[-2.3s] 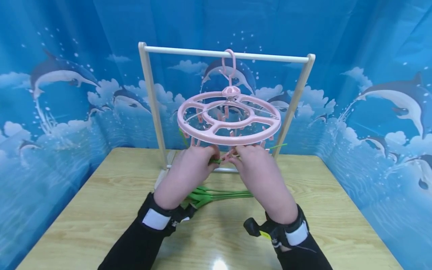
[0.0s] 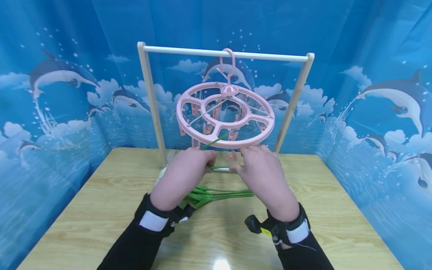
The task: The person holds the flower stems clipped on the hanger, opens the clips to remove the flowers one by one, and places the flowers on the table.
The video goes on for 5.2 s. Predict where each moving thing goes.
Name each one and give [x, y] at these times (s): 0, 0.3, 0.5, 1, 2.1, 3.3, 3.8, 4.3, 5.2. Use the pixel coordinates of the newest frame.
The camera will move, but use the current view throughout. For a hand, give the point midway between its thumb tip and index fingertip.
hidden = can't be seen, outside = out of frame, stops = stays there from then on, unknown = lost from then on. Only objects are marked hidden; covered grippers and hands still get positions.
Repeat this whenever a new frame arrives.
pale yellow artificial tulip: [213, 167] [212, 166] [212, 165] [211, 162] [212, 168] [214, 175] [215, 178] [214, 179] [214, 182]
left hand: [213, 170] [211, 168] [210, 167] [210, 164] [208, 167] [206, 174] [204, 177] stops
right hand: [230, 155] [237, 165] [238, 166] [237, 167] [235, 172] [233, 178] [231, 180] stops

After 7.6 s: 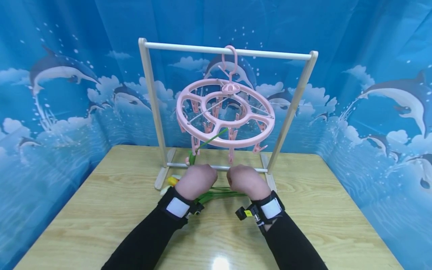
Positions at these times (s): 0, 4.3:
left hand: [206, 179] [215, 179]
right hand: [233, 187] [221, 191]

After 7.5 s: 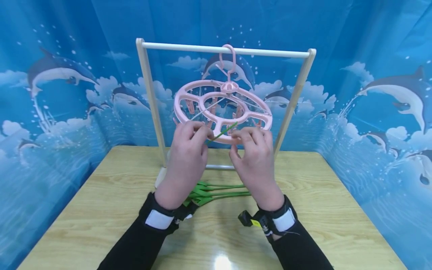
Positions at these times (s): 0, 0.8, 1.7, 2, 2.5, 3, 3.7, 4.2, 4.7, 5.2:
pale pink artificial tulip: [212, 140] [212, 140] [212, 140] [212, 140] [212, 140] [212, 140] [212, 140] [212, 140] [224, 159] [220, 160]
left hand: [207, 136] [215, 137] [206, 130] [211, 134] [208, 131] [209, 132] [219, 138] [209, 129] [219, 150] [217, 163]
right hand: [231, 139] [229, 141] [237, 138] [235, 140] [234, 140] [269, 129] [232, 139] [236, 137] stops

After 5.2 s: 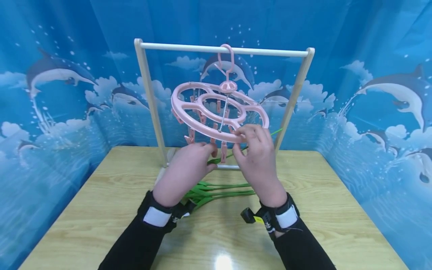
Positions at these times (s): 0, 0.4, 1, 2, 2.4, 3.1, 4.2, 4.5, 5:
left hand: [216, 163] [217, 163] [218, 164] [219, 164] [218, 162] [218, 164] [211, 162] [208, 160] [207, 159]
right hand: [235, 137] [233, 138] [236, 142] [225, 155] [222, 152] [224, 152] [234, 161] [238, 161] [237, 159]

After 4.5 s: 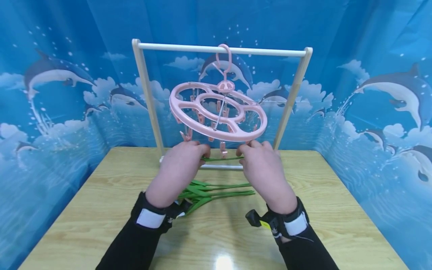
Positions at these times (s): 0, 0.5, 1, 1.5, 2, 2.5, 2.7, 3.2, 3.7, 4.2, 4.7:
pale pink artificial tulip: [213, 160] [213, 158] [212, 160] [212, 163] [212, 164] [212, 166] [212, 166] [212, 169] [213, 175] [213, 183] [214, 185]
left hand: [207, 160] [207, 159] [206, 161] [205, 161] [204, 162] [204, 163] [204, 165] [204, 167] [204, 174] [202, 182] [201, 185]
right hand: [237, 160] [236, 159] [234, 159] [233, 160] [233, 162] [234, 164] [234, 165] [234, 168] [233, 173] [231, 179] [231, 183]

